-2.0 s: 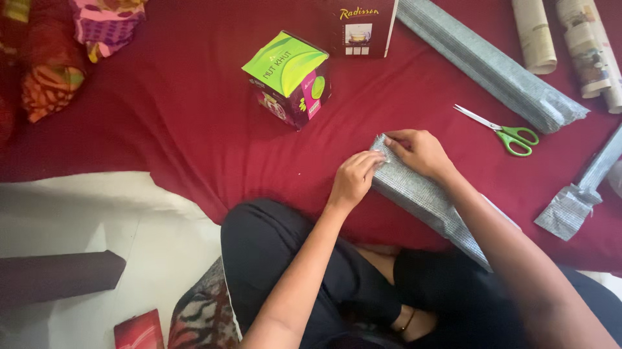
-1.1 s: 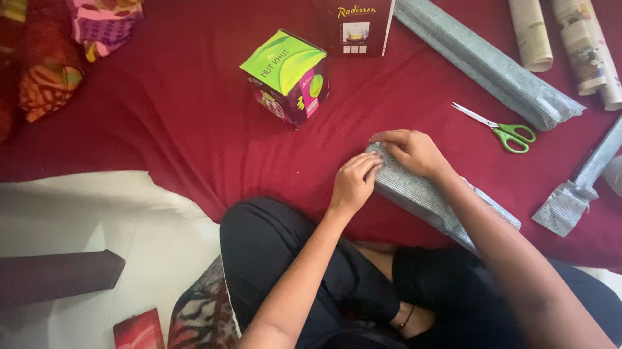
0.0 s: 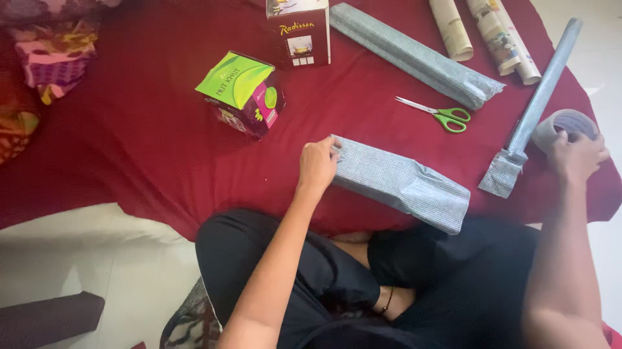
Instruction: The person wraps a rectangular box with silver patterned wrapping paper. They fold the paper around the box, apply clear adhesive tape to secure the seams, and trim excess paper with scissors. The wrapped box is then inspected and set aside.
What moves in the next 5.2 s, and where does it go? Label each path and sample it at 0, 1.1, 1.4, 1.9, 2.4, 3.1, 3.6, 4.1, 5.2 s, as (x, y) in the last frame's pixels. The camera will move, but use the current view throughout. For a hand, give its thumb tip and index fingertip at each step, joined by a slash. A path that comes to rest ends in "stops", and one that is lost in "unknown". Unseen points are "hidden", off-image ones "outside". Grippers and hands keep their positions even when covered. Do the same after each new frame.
roll of clear tape: (566, 133) (424, 94) (394, 107) (369, 112) (362, 112) (361, 111) (362, 108) (363, 108) (373, 100)
thin roll of silver wrapping paper: (547, 85) (382, 72) (371, 62) (340, 66) (333, 66) (324, 84) stops
left hand: (339, 155)/(337, 147) (343, 157)/(349, 127) (369, 149)/(366, 108) (372, 141)/(369, 135) (348, 120)/(350, 106) (344, 122)/(354, 128) (353, 128)/(353, 129) (355, 133)/(348, 118) (354, 131)/(357, 132)
right hand: (557, 135)/(572, 133) (433, 109)/(437, 104) (407, 124)/(408, 117) (396, 129)/(396, 119) (395, 117)/(390, 115) (367, 134)/(372, 134) (367, 134)/(370, 126) (369, 133)/(375, 128) (392, 129)/(390, 112)

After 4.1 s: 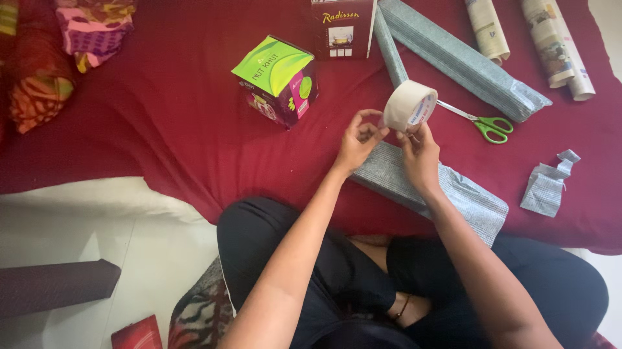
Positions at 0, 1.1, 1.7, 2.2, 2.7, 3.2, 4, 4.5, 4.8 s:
roll of clear tape: (410, 107) (428, 97) (404, 124) (415, 96) (457, 85) (465, 131) (463, 120) stops
green-handled scissors: (480, 121) (480, 121) (480, 121) (480, 121) (480, 121) (480, 121) (479, 122) (545, 152) (490, 209)
left hand: (386, 132)/(380, 116) (385, 130)/(386, 132) (390, 138)/(390, 138) (391, 137)/(390, 140) (391, 145)/(390, 148) (400, 156)/(395, 154) (399, 153)/(397, 153) stops
right hand: (401, 134)/(407, 129) (426, 132)/(427, 114) (395, 103)/(400, 117) (429, 76)/(420, 80) (486, 65)/(478, 68) (487, 119)/(482, 121) (492, 134)/(495, 129) (548, 167)/(555, 168) (510, 212)/(489, 223)

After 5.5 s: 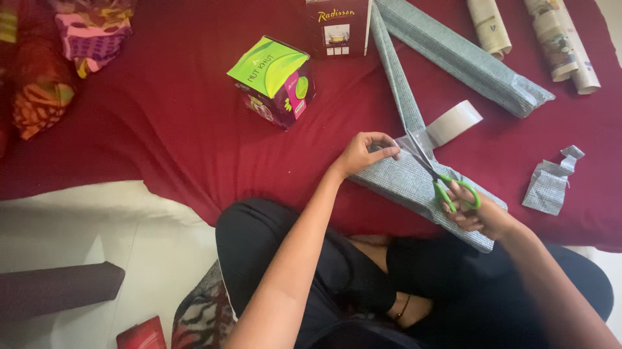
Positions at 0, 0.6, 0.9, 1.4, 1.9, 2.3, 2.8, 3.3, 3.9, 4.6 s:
green-handled scissors: (438, 178) (439, 181) (443, 178) (469, 153) (464, 157) (458, 162) stops
strip of clear tape: hidden (401, 144) (402, 145) (403, 146) (402, 143) (399, 136) (397, 140) (426, 101) (382, 123) (382, 149)
left hand: (396, 152)/(397, 153) (395, 151)/(397, 152) (394, 150)/(396, 150) (394, 149)/(395, 149) (393, 145)/(394, 145) (389, 141)/(390, 140) (392, 147)/(386, 140) (406, 161)/(390, 157) (395, 178)/(374, 165) (386, 183)/(373, 164)
right hand: (456, 183)/(452, 209) (449, 191)/(454, 210) (450, 188)/(455, 209) (475, 170)/(475, 170) (480, 161)/(486, 158) (429, 128)/(402, 145) (413, 143)/(408, 139) (438, 110)/(408, 110) (391, 122)/(360, 140) (386, 149)/(388, 140)

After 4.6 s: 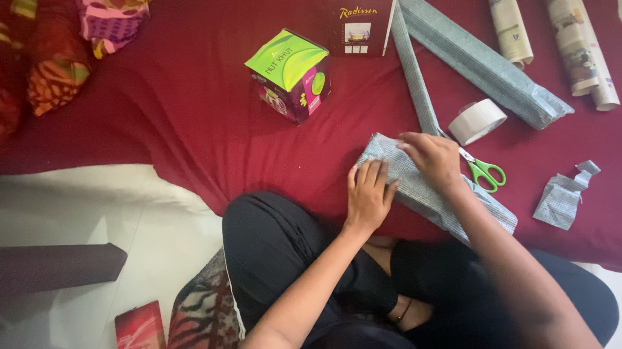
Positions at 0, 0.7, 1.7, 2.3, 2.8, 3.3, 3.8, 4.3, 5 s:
strip of clear tape: (397, 146) (381, 158) (375, 160) (374, 162) (375, 162) (376, 164) (376, 162) hidden hidden
left hand: (397, 182)/(386, 161) (395, 186)/(383, 164) (395, 186)/(384, 168) (395, 189)/(375, 177) (394, 187)/(372, 160) (398, 189)/(365, 157) (395, 190)/(366, 157) (396, 189)/(366, 158) (396, 187)/(382, 159)
right hand: (400, 147)/(403, 138) (405, 165)/(387, 154) (402, 172)/(381, 158) (405, 173)/(381, 161) (394, 187)/(380, 164) (405, 185)/(401, 176) (389, 175)/(377, 157) (401, 176)/(399, 170) (411, 193)/(404, 175)

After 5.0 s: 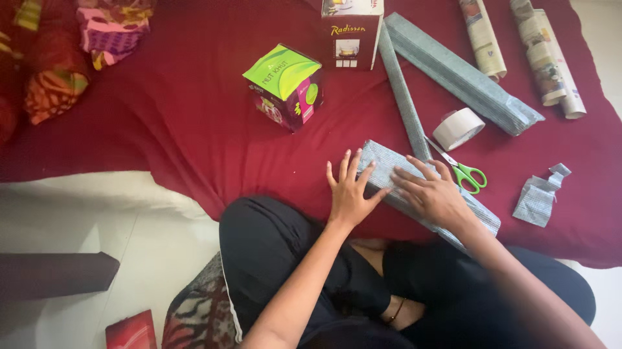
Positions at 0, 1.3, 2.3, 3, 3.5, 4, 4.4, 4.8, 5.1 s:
box wrapped in silver paper: (427, 194) (415, 200) (363, 175) (364, 173) (366, 176) stops
left hand: (388, 190)/(375, 164) (372, 216)/(361, 201) (345, 150)/(329, 147) (345, 149)/(334, 149) (350, 145)/(350, 156) (352, 144)/(357, 148) (355, 147)/(360, 149) (358, 143)/(354, 137) (351, 136)/(351, 133)
right hand: (402, 194)/(395, 178) (429, 212)/(418, 215) (380, 153)/(382, 151) (378, 150)/(373, 151) (383, 146)/(377, 148) (385, 144)/(378, 147) (381, 144)/(375, 143) (374, 145)/(382, 134) (378, 139)/(380, 137)

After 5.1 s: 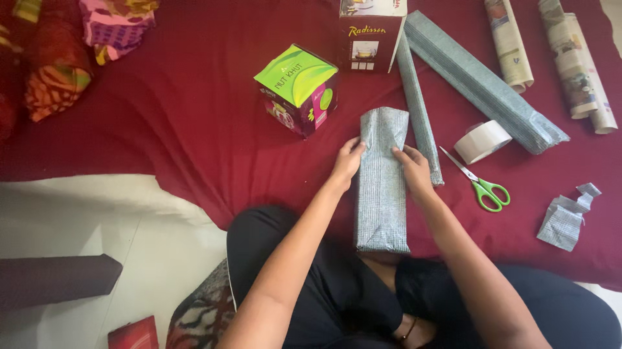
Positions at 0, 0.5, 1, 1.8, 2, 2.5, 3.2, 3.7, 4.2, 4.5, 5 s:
box wrapped in silver paper: (382, 183) (383, 185) (366, 180) (380, 153) (377, 157) (380, 171) (380, 184) (379, 182) (378, 182) (379, 182) (374, 182)
left hand: (364, 142)/(365, 137) (375, 152)/(367, 140) (352, 148)/(341, 141) (353, 167)/(355, 155) (360, 170)/(356, 155) (376, 182)/(367, 169) (362, 122)/(358, 107) (372, 113)/(367, 105) (371, 111)/(368, 112) (369, 109)/(367, 113) (390, 117)/(373, 114)
right hand: (394, 147)/(396, 144) (390, 148)/(394, 138) (356, 220)/(387, 171) (417, 171)/(392, 163) (414, 178)/(389, 177) (409, 169)/(392, 168) (378, 117)/(377, 111) (377, 100)/(373, 102) (377, 91)/(373, 110) (385, 84)/(380, 101) (367, 163)/(403, 149)

